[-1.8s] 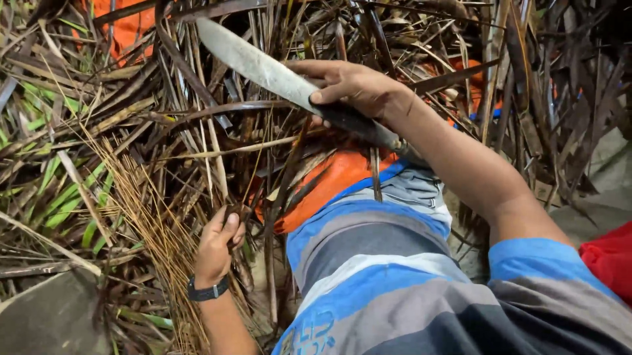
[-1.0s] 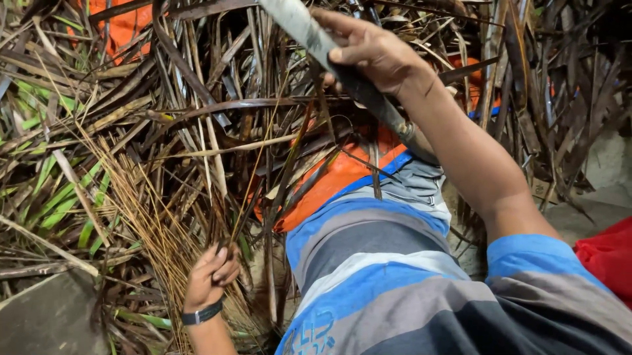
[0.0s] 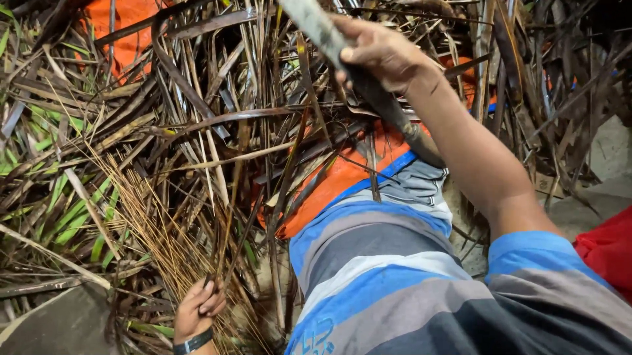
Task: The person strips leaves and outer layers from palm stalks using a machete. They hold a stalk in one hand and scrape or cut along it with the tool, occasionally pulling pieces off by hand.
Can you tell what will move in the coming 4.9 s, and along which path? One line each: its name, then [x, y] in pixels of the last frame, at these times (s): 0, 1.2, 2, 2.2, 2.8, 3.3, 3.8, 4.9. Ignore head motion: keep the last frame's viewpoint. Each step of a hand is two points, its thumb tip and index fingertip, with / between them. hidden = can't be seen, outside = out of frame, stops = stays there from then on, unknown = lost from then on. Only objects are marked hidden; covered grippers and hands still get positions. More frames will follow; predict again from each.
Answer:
machete: [346, 59] [352, 59] [419, 16] [398, 30] [328, 102] [318, 111] [313, 134] [325, 108]
thin palm leaf rib: [265, 163] [275, 168] [249, 177] [230, 171] [266, 104] [293, 119] [291, 99] [300, 120]
left hand: [212, 284]/[224, 284] [231, 289]/[231, 302] [182, 325]/[192, 318] [177, 289]/[182, 288] [265, 114]/[256, 107] [273, 147]/[276, 140] [277, 141]/[281, 149] [290, 146]/[304, 158]
right hand: [342, 60]/[318, 21] [351, 58]/[325, 14] outside [393, 24]/outside [338, 111]/[301, 70] [320, 116]/[295, 92] [317, 135]/[283, 105] [319, 105]/[304, 74]

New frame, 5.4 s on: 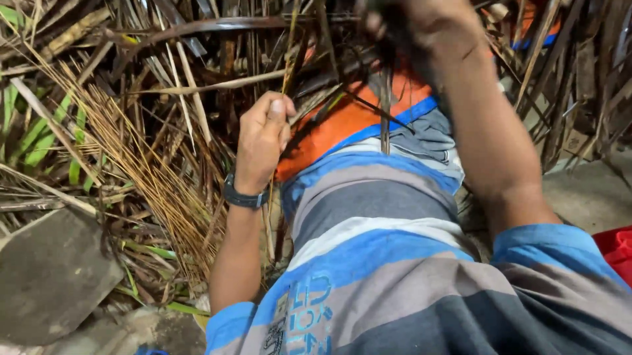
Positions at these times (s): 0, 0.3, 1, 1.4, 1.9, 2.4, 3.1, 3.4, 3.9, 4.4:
machete: [397, 25] [320, 93] [321, 94] [381, 17] [347, 44] [355, 31] [370, 90] stops
thin palm leaf rib: [289, 49] [293, 55] [294, 47] [288, 61] [181, 108] [100, 144] hidden hidden hidden hidden
left hand: [281, 101]/[294, 119] [289, 104]/[290, 124] [288, 103]/[295, 126] [283, 114]/[297, 125] [274, 142]/[290, 129] [132, 161]/[92, 158] [210, 125]/[182, 109] [223, 124]/[199, 107] [274, 115]/[264, 92] [434, 49]/[430, 41]
right hand: [366, 3]/[363, 13] [325, 94]/[292, 50] [327, 97]/[292, 60] [368, 9]/[367, 1] [340, 46]/[323, 22] [349, 26]/outside outside outside outside [473, 15]/outside

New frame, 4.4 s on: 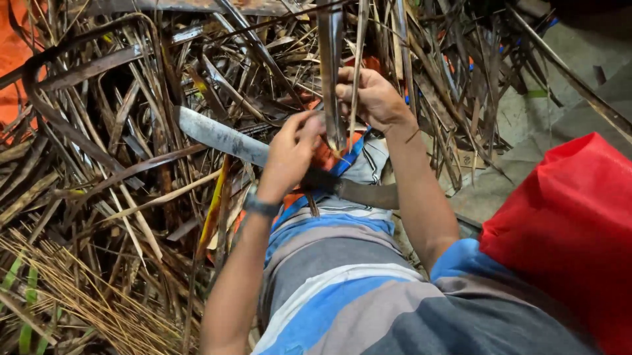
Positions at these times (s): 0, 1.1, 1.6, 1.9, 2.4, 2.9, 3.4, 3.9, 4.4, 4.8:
machete: [286, 166] [262, 150] [270, 133] [240, 167] [231, 179] [229, 139] [293, 26] [288, 31] [197, 157] [193, 160]
long brown palm leaflet: [331, 59] [192, 71] [29, 80] [170, 51] [205, 51] [209, 87] [213, 116] [100, 131] [190, 84] [216, 85]
left hand: [316, 120]/[317, 114] [223, 201]/[234, 197] [185, 194]/[194, 189] [225, 172]/[230, 168] [240, 185]/[244, 182] [215, 187]/[225, 201] [160, 273]/[173, 287] [140, 277]/[158, 270] [187, 165]/[174, 143] [209, 159]/[196, 153]
right hand: [338, 91]/[332, 82] [264, 152]/[270, 138] [282, 133]/[277, 134] [247, 165]/[226, 146] [249, 180]/[227, 165] [241, 136]/[229, 116] [283, 3]/outside [279, 6]/outside [200, 150]/[171, 130] [203, 156]/[178, 132]

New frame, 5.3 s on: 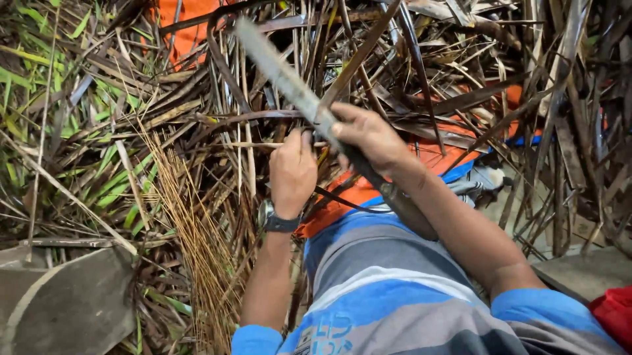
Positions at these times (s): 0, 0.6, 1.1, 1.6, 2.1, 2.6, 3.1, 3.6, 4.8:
machete: [328, 126] [436, 52] [516, 29] [370, 96] [323, 143] [321, 156] [310, 159] [309, 160] [317, 157]
long brown palm leaflet: [360, 57] [339, 108] [135, 161] [260, 74] [313, 66] [322, 87] [337, 106] [331, 96] [331, 78]
left hand: [303, 141]/[312, 137] [232, 194]/[241, 187] [143, 235]/[157, 231] [263, 155]/[269, 139] [291, 149]/[287, 137] [293, 147]/[292, 138] [319, 166]/[307, 153] [317, 165]/[293, 144] [293, 163]/[296, 143]
right hand: [332, 128]/[323, 102] [434, 37]/[430, 13] [514, 5]/outside [377, 90]/[376, 89] [329, 149]/[310, 116] [330, 154]/[305, 117] [319, 161]/[296, 120] [318, 164]/[295, 127] [322, 157]/[307, 122]

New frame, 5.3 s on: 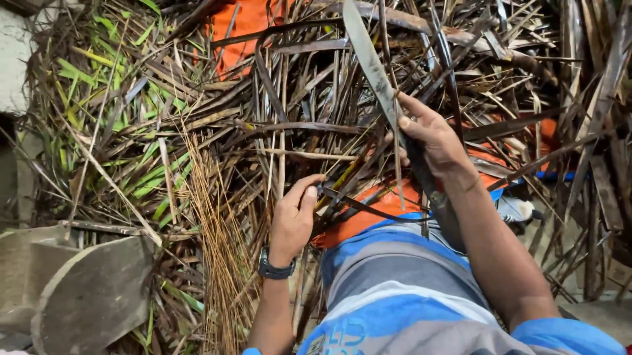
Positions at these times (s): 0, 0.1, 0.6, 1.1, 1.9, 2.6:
machete: [397, 123] [394, 126] [360, 153] [343, 173] [361, 149] [386, 138]
long brown palm leaflet: [380, 116] [378, 122] [361, 109] [355, 111] [370, 122] [355, 130]
left hand: [311, 187]/[322, 175] [315, 191]/[325, 180] [314, 166]/[321, 157] [307, 175]/[314, 162] [314, 173]/[319, 165] [316, 182]/[324, 172]
right hand: [399, 122]/[393, 91] [395, 123]/[391, 92] [362, 153]/[352, 115] [344, 176]/[328, 142] [366, 153]/[352, 122] [386, 137]/[374, 104]

